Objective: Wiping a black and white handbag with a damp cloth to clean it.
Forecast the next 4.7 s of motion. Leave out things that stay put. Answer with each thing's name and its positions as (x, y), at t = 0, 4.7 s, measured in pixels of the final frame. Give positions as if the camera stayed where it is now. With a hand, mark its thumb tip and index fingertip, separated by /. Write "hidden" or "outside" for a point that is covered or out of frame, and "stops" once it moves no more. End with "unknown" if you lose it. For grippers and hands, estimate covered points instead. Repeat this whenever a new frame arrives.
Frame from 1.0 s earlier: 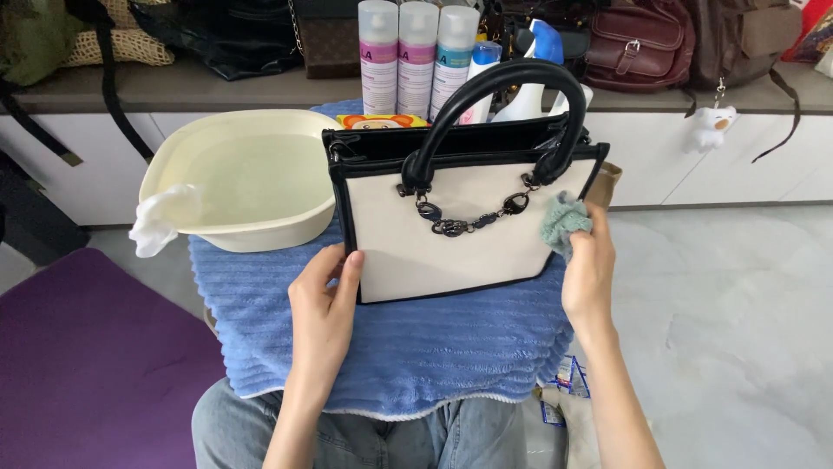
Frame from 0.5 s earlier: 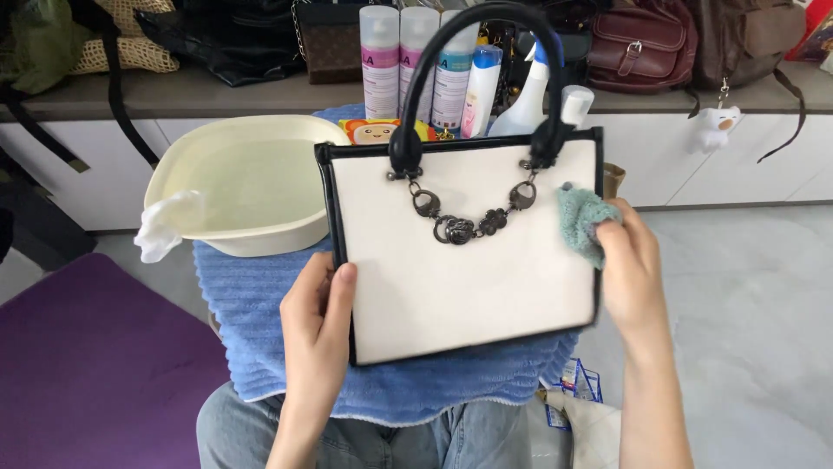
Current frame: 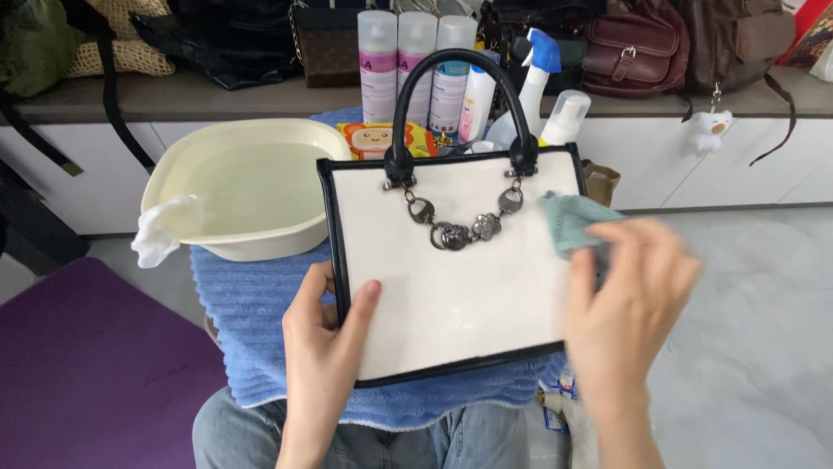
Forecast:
green and grey cloth: (575, 224) (373, 297)
left hand: (371, 283)/(362, 292) (385, 314)/(342, 284)
right hand: (584, 248)/(595, 237) outside/(739, 446)

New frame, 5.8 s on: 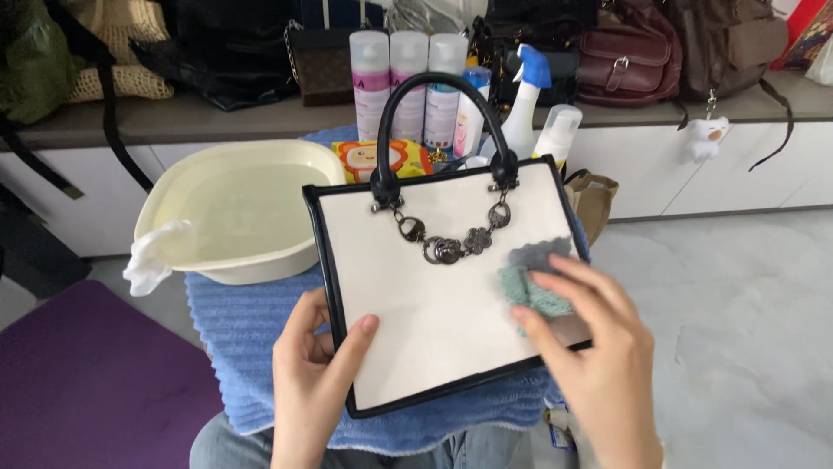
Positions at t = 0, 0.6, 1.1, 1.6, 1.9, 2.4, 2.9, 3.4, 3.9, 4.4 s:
green and grey cloth: (538, 280) (480, 288) (383, 351) (432, 302) (417, 337) (505, 267) (439, 315) (481, 285) (461, 272) (420, 327)
right hand: (518, 312)/(532, 279) (503, 318)/(486, 284) (392, 379)/(377, 349) (446, 344)/(424, 307) (427, 372)/(411, 341) (534, 309)/(497, 263) (483, 341)/(427, 327) (510, 323)/(473, 294) (495, 310)/(455, 280) (450, 357)/(416, 332)

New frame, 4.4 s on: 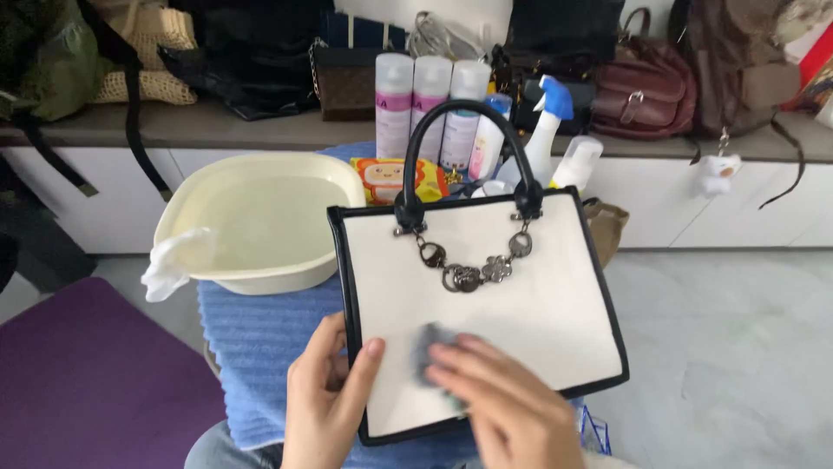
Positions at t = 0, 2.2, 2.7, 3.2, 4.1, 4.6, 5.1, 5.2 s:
green and grey cloth: (436, 356) (468, 364) (468, 364) (468, 364) (430, 354) (551, 332) (420, 397) (477, 369)

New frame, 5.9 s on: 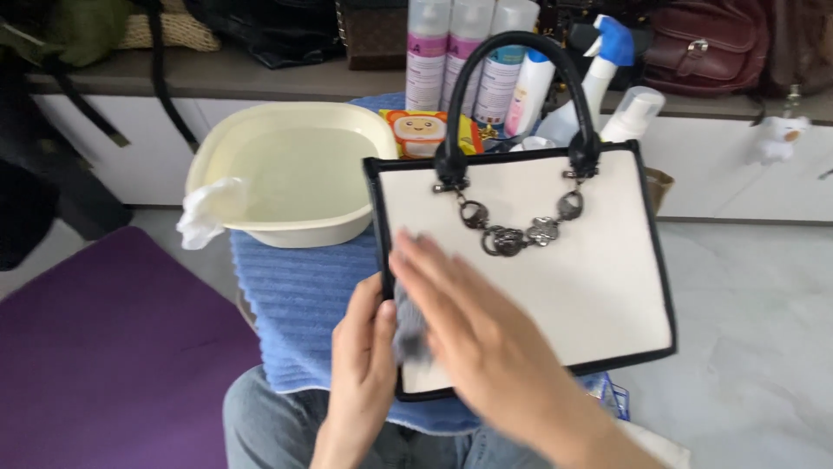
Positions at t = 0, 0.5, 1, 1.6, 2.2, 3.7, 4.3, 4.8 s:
black and white handbag: (521, 267) (528, 274) (527, 279) (517, 277) (514, 279) (509, 281) (503, 283) (501, 283)
green and grey cloth: (410, 326) (383, 310) (336, 190) (496, 343) (491, 331) (588, 284) (525, 274) (442, 335)
dark metal charm chain: (522, 238) (533, 248) (538, 248) (530, 247) (525, 252) (525, 258) (507, 247) (522, 262)
left hand: (388, 304)/(400, 277) (406, 332)/(398, 326) (420, 332)/(411, 296) (411, 330)/(405, 287) (409, 330)/(402, 290) (407, 343)/(400, 300) (410, 358)/(397, 307) (407, 355)/(392, 307)
right hand: (431, 325)/(394, 259) (383, 345)/(348, 272) (344, 196)/(341, 144) (507, 358)/(500, 288) (494, 368)/(497, 302) (616, 339)/(579, 316) (551, 320)/(524, 302) (453, 396)/(451, 393)

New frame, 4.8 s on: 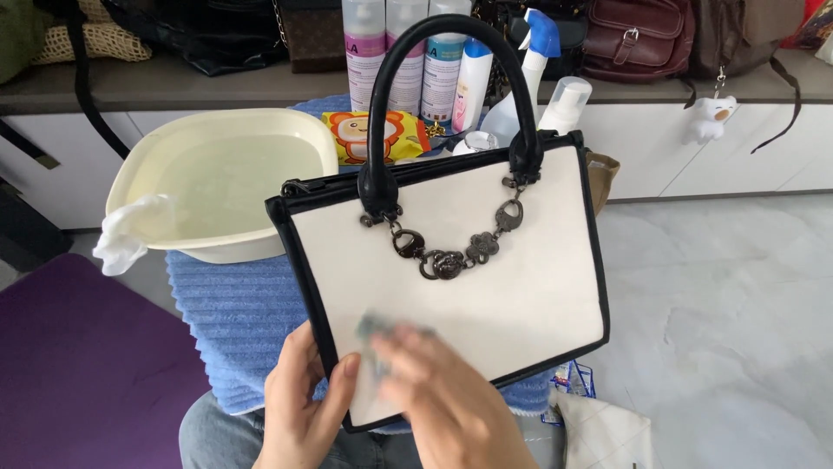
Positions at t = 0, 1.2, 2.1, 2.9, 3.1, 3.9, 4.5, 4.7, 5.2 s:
green and grey cloth: (377, 341) (583, 255) hidden hidden hidden (397, 363) (401, 356) (400, 361) (400, 364)
dark metal charm chain: (462, 258) (468, 268) (472, 272) (466, 252) (468, 256) (462, 247) (439, 248) (434, 216) (435, 218)
left hand: (352, 364)/(334, 315) (346, 361)/(330, 315) (342, 359)/(337, 317) (341, 344)/(339, 299) (339, 348)/(337, 304) (395, 334)/(347, 322) (394, 337)/(341, 329) (392, 340)/(344, 333) (391, 342)/(347, 336)
right hand: (386, 403)/(389, 399) (566, 226)/(551, 215) (367, 413)/(356, 395) (412, 375)/(391, 365) (367, 379)/(351, 362) (392, 382)/(404, 324) (427, 232)/(436, 228) (441, 228)/(427, 200) (433, 232)/(434, 201)

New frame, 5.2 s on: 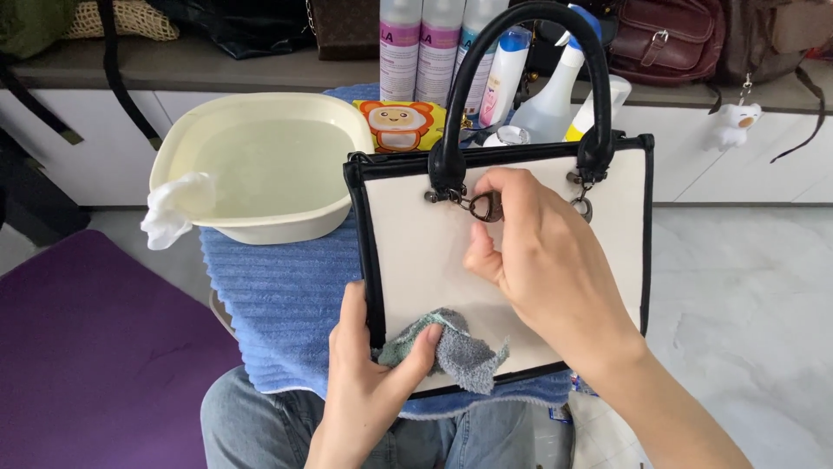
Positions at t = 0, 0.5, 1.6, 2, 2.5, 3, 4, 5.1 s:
green and grey cloth: (446, 349) (445, 350) (450, 363) (452, 363) (455, 368) stops
dark metal charm chain: (488, 207) (487, 202) (562, 232) (572, 236) (584, 235) (667, 250) (652, 257) (642, 230)
left hand: (437, 327)/(394, 319) (439, 330)/(390, 321) (441, 341)/(386, 308) (441, 338)/(396, 324) (443, 339)/(400, 325) (440, 341)/(395, 320) stops
right hand: (485, 221)/(488, 190) (491, 216)/(482, 189) (484, 210)/(487, 174) (492, 223)/(490, 190) (505, 212)/(510, 172) (625, 219)/(672, 227) (621, 247)/(637, 215) (624, 230)/(642, 203)

